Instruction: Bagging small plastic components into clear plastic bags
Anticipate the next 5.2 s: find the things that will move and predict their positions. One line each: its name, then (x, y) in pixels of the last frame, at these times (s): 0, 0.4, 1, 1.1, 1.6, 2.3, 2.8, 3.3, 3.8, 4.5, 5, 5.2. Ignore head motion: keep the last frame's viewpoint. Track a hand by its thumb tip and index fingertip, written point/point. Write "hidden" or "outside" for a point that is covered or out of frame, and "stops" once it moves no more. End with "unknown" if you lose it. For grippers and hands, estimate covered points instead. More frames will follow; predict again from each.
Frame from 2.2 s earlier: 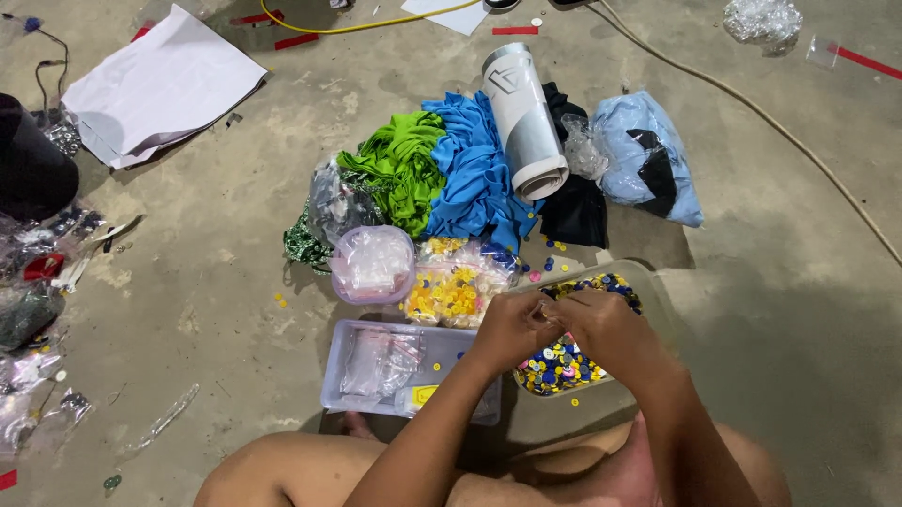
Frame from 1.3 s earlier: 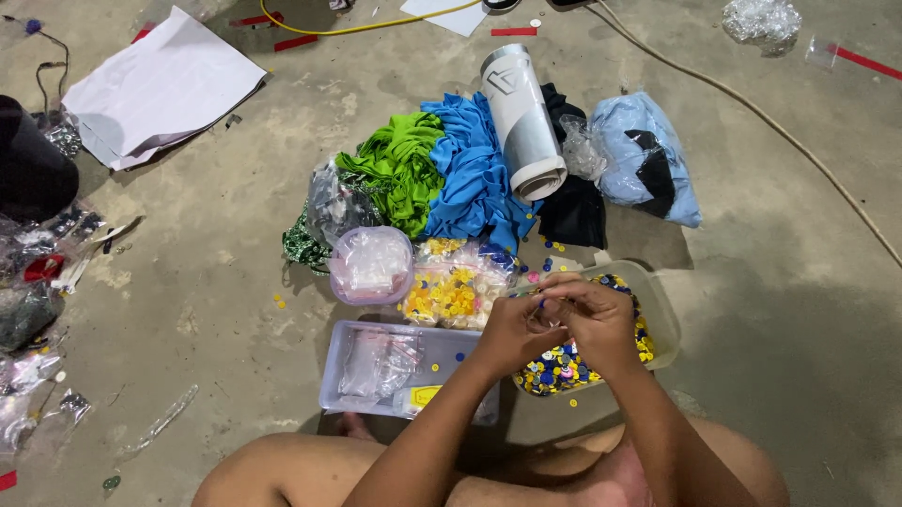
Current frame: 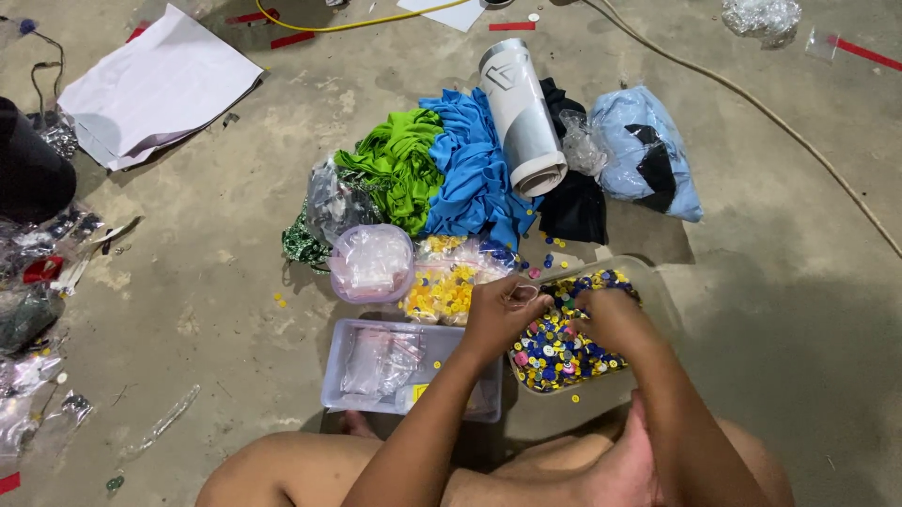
small clear plastic bag with buttons: (523, 297) (501, 288) (501, 287) (503, 289) (507, 289) (507, 289) (514, 293) (530, 305) (503, 286) (508, 288) (527, 301) (532, 303)
left hand: (548, 301)/(538, 295) (530, 284)/(522, 282) (527, 283)/(519, 284) (530, 285)/(522, 285) (533, 286)/(525, 285) (532, 287)/(522, 285) (536, 296)/(525, 292) (551, 313)/(539, 307) (529, 284)/(516, 283) (530, 289)/(518, 287) (545, 308)/(535, 304) (549, 311)/(541, 302)
right hand: (575, 325)/(579, 310) (582, 328)/(572, 317) (566, 316)/(555, 311) (541, 323)/(523, 297) (553, 300)/(556, 300) (543, 301)/(548, 307) (552, 291)/(546, 286) (542, 305)/(534, 290) (549, 304)/(549, 302) (552, 304)/(551, 304) (566, 284)/(565, 280) (557, 289)/(553, 283)

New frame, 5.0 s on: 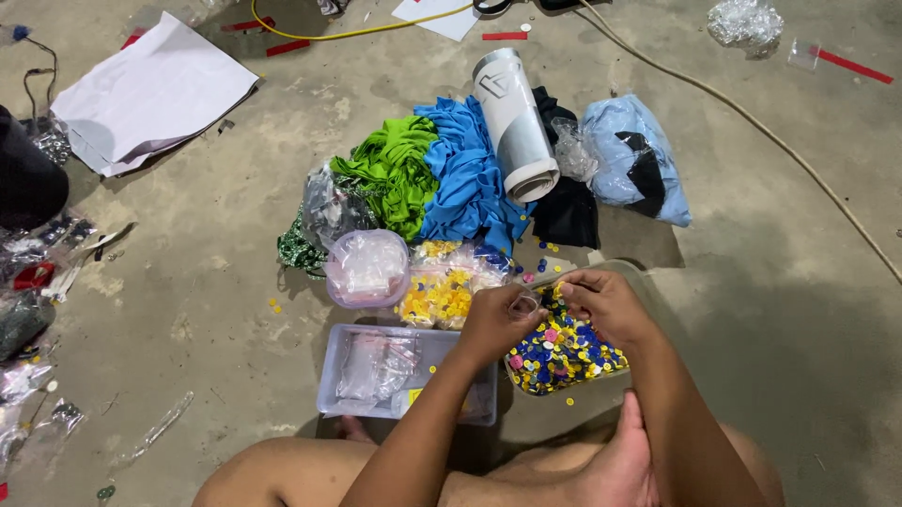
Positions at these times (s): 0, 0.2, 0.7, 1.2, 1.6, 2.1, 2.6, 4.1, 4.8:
small clear plastic bag with buttons: (524, 306) (529, 307) (531, 307) (546, 315) (544, 299) (541, 303) (538, 303) (537, 296) (529, 306)
left hand: (542, 312)/(532, 309) (546, 315)/(538, 306) (554, 318)/(537, 312) (573, 335)/(548, 317) (536, 298)/(534, 308) (541, 301)/(540, 297) (538, 301)/(536, 298) (519, 298)/(522, 298) (533, 305)/(522, 300)
right hand: (562, 289)/(561, 284) (554, 293)/(550, 287) (557, 306)/(547, 291) (554, 322)/(549, 325) (558, 299)/(566, 276) (547, 297)/(555, 280) (545, 297)/(553, 279) (557, 288)/(577, 295) (525, 306)/(526, 294)

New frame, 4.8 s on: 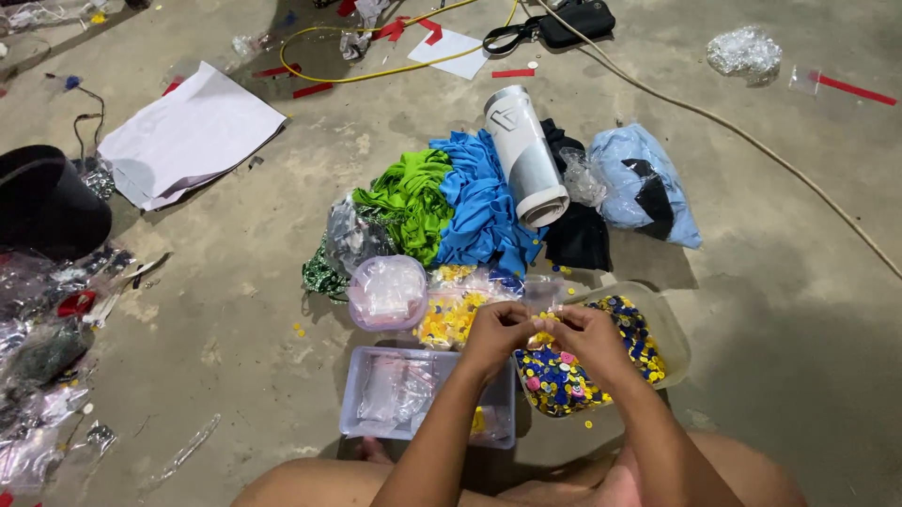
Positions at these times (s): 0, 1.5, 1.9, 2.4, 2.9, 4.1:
small clear plastic bag with buttons: (543, 324) (467, 389) (457, 387) (464, 345) (445, 303) hidden
left hand: (546, 323)/(536, 318) (500, 306)/(500, 300) (475, 290)/(476, 287) (461, 285)/(462, 280) (429, 275)/(429, 268) (467, 282)/(472, 281)
right hand: (539, 324)/(540, 312) (595, 339)/(591, 321) (471, 380)/(474, 386) (486, 354)/(464, 346) (460, 329)/(442, 307) (548, 340)/(538, 335)

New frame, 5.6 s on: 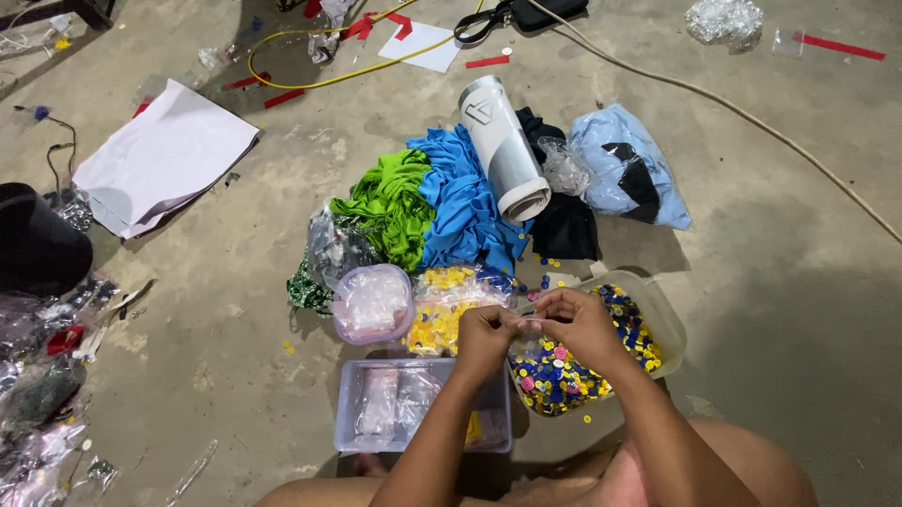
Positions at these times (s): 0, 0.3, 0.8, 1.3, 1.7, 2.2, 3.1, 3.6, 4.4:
small clear plastic bag: (528, 341) (529, 343) (526, 341) (525, 342) (527, 337) (532, 338) (500, 311) stops
left hand: (528, 323)/(525, 323) (537, 329)/(521, 329) (531, 327)/(526, 327) (532, 339)/(507, 332) (548, 362)/(533, 314) (549, 352)/(541, 325) (521, 313)/(507, 288) (519, 312)/(507, 289) (521, 320)/(510, 298)
right hand: (535, 325)/(536, 307) (537, 320)/(534, 304) (529, 320)/(527, 311) (541, 332)/(517, 322) (537, 326)/(530, 339) (531, 331)/(534, 345) (544, 329)/(565, 317) (519, 309)/(543, 311) (595, 324)/(590, 317)

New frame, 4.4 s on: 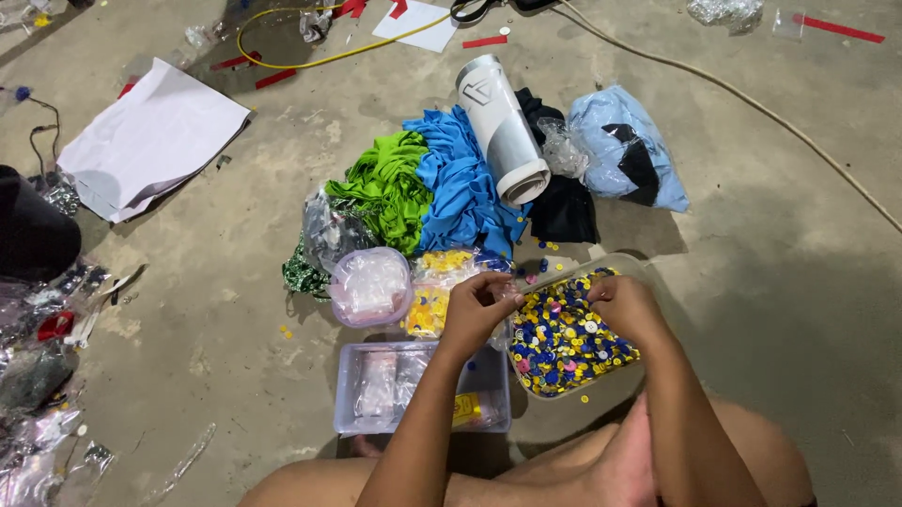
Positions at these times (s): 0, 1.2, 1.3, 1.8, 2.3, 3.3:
small clear plastic bag: (503, 297) (519, 312) (526, 317) (537, 326) (495, 289) (515, 306)
left hand: (522, 303)/(510, 281) (537, 335)/(531, 292) (544, 341)/(541, 291) (561, 347)/(555, 294) (521, 299)/(494, 257) (539, 324)/(529, 276)
right hand: (594, 308)/(589, 300) (552, 309)/(549, 293) (551, 315)/(549, 297) (550, 325)/(547, 309) (548, 320)/(544, 311) (551, 298)/(550, 286)

